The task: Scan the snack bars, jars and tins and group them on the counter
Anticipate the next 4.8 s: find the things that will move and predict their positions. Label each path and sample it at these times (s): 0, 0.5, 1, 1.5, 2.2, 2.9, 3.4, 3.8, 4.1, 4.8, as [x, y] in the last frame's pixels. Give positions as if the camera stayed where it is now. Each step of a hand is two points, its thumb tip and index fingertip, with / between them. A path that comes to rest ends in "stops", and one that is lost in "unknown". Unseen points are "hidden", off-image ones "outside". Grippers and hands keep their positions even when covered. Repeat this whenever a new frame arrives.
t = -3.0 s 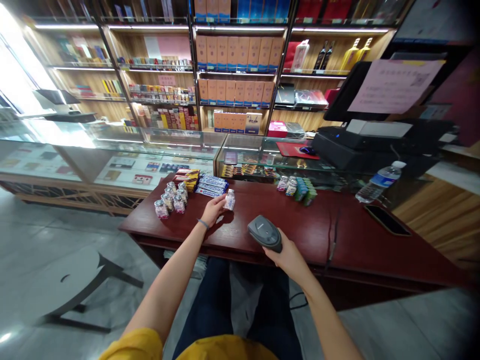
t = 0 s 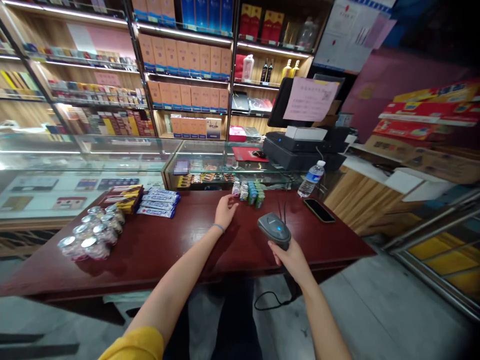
gray handheld barcode scanner: [275, 230] [277, 226] [275, 227] [262, 231] [207, 248] [209, 251] [214, 248] [214, 248] [213, 249] [221, 245]
small clear jar of yellow candy: [244, 195] [244, 195] [242, 195] [214, 206] [167, 222] [154, 217] [134, 214] [134, 218] hidden hidden
left hand: [236, 204]/[234, 196] [245, 202]/[245, 186] [244, 200]/[241, 192] [213, 205]/[207, 197] [162, 223]/[165, 216] [156, 219]/[148, 211] [141, 218]/[132, 210] [141, 226]/[133, 214] [145, 226]/[149, 212] [144, 213]/[153, 208]
right hand: [268, 241]/[271, 239] [272, 235]/[275, 234] [271, 237]/[273, 234] [256, 244]/[258, 239] [205, 267]/[205, 248] [207, 268]/[207, 249] [210, 265]/[211, 247] [209, 265]/[211, 249] [209, 265]/[211, 246] [216, 262]/[219, 247]

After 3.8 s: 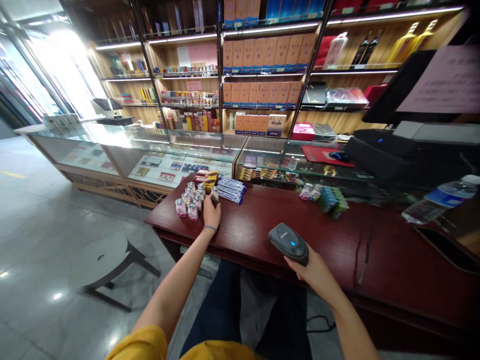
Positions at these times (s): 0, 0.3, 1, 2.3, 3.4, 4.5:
gray handheld barcode scanner: [289, 243] [287, 243] [298, 243] [360, 240] [307, 238] [298, 236]
small clear jar of pink candy: [306, 192] [306, 192] [306, 192] [306, 191] [258, 202] [219, 195]
left hand: [220, 204]/[215, 193] [224, 205]/[229, 194] [223, 194]/[230, 192] [309, 191]/[309, 186] [251, 206]/[245, 198] [220, 195]/[221, 188]
right hand: [284, 256]/[284, 242] [284, 257]/[283, 240] [292, 256]/[293, 243] [349, 247]/[353, 246] [300, 250]/[303, 243] [290, 250]/[293, 247]

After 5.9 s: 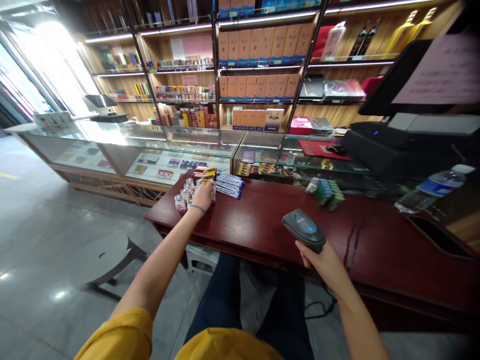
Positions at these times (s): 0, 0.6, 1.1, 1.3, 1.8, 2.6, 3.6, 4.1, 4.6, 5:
gray handheld barcode scanner: [304, 229] [336, 231] [370, 236] [371, 235] [368, 234] [318, 233] [280, 241] [282, 240] [284, 241] [287, 241]
small clear jar of yellow candy: [312, 186] [312, 186] [312, 186] [312, 185] [311, 184] [262, 197] [238, 203] [211, 205] [209, 203] [209, 202]
left hand: [211, 192]/[213, 187] [276, 195]/[276, 183] [312, 193]/[309, 182] [313, 191]/[310, 180] [316, 189]/[312, 183] [259, 196]/[262, 193] [235, 199]/[238, 199] [214, 211]/[209, 202] [211, 209]/[207, 201] [210, 208]/[204, 197]
right hand: [295, 241]/[301, 246] [325, 240]/[329, 243] [360, 240]/[361, 242] [361, 238]/[363, 242] [359, 237]/[361, 242] [310, 243]/[312, 238] [276, 256]/[278, 240] [277, 254]/[279, 244] [279, 256]/[280, 245] [281, 255]/[283, 244]

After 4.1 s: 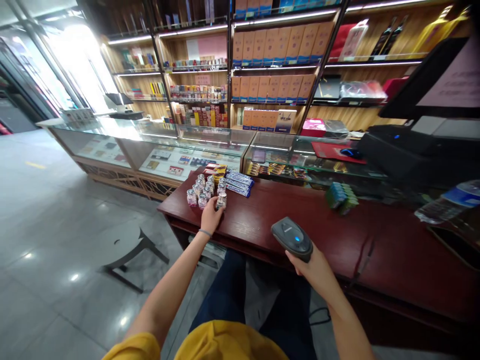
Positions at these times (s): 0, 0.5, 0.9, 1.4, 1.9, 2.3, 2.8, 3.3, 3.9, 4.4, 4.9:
gray handheld barcode scanner: [292, 238] [294, 239] [297, 239] [304, 239] [354, 244] [401, 255] [406, 254] [408, 257] [406, 258] [348, 238] [309, 238]
slim green gum pack: hidden hidden hidden [347, 207] [347, 207] [347, 207] [352, 207] [354, 211] [349, 211] [285, 198] [271, 196]
left hand: [223, 207]/[219, 198] [221, 205]/[217, 196] [220, 204]/[215, 193] [222, 213]/[216, 199] [274, 205]/[274, 198] [326, 210]/[330, 201] [347, 213]/[356, 202] [351, 214]/[354, 210] [345, 214]/[346, 209] [282, 203]/[280, 196] [269, 201]/[266, 195]
right hand: [286, 251]/[288, 242] [288, 253]/[290, 244] [290, 252]/[292, 243] [297, 251]/[301, 244] [343, 254]/[348, 257] [386, 261]/[390, 262] [394, 258]/[395, 264] [391, 262]/[397, 273] [391, 263]/[393, 267] [338, 247]/[339, 243] [303, 249]/[302, 240]

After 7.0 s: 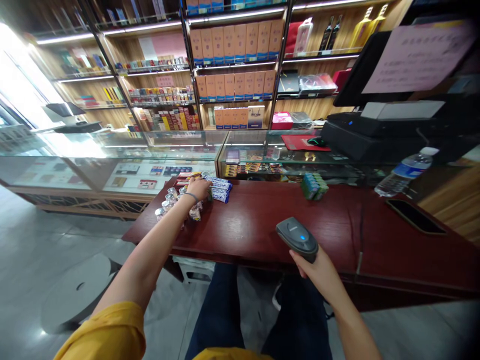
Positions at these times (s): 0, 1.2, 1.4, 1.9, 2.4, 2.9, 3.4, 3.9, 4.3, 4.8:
gray handheld barcode scanner: [297, 238] [377, 248] [378, 246] [375, 245] [381, 248] [344, 240] [303, 243] [309, 244] [304, 240] [304, 241]
slim blue-green gum pack: [311, 194] [311, 194] [311, 194] [309, 194] [311, 196] [265, 195] [252, 194] [249, 194] [218, 186] [209, 196]
left hand: [207, 194]/[212, 188] [305, 204]/[307, 187] [308, 203]/[309, 183] [313, 199]/[313, 190] [313, 199]/[316, 192] [262, 199]/[261, 193] [249, 197]/[247, 191] [248, 197]/[246, 192] [217, 189]/[221, 182] [207, 197]/[211, 192]
right hand: [289, 250]/[293, 242] [362, 255]/[367, 262] [363, 253]/[368, 262] [361, 251]/[366, 261] [366, 256]/[371, 266] [334, 249]/[338, 253] [297, 255]/[300, 250] [301, 256]/[305, 249] [294, 251]/[299, 250] [295, 253]/[300, 253]

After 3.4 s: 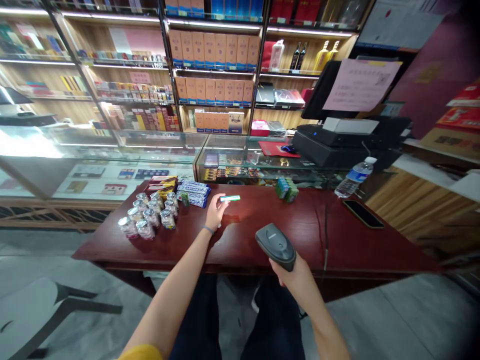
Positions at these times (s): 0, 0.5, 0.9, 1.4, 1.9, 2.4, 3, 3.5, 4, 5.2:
gray handheld barcode scanner: [276, 245] [281, 246] [276, 242] [276, 243] [277, 242] [284, 241] [330, 243] [339, 242] [338, 241] [265, 246]
slim blue-green gum pack: [229, 198] [227, 198] [194, 190] [185, 202] hidden hidden [185, 200] stops
slim green gum pack: [289, 196] [289, 196] [289, 196] [289, 196] [289, 196] [289, 196] [289, 196] [291, 195] [292, 198] [223, 202]
left hand: [227, 201]/[225, 196] [225, 201]/[224, 197] [194, 193]/[197, 186] [183, 202]/[187, 197] [183, 203]/[186, 197] [191, 197]/[193, 192] [266, 195]/[270, 188] [291, 200]/[297, 187] [296, 200]/[299, 198] [218, 207]/[217, 204]
right hand: [270, 258]/[273, 252] [274, 259]/[278, 251] [268, 254]/[272, 252] [269, 256]/[273, 255] [268, 255]/[271, 247] [278, 252]/[280, 243] [321, 252]/[323, 251] [332, 249]/[334, 248] [331, 247]/[333, 248] [263, 261]/[262, 249]

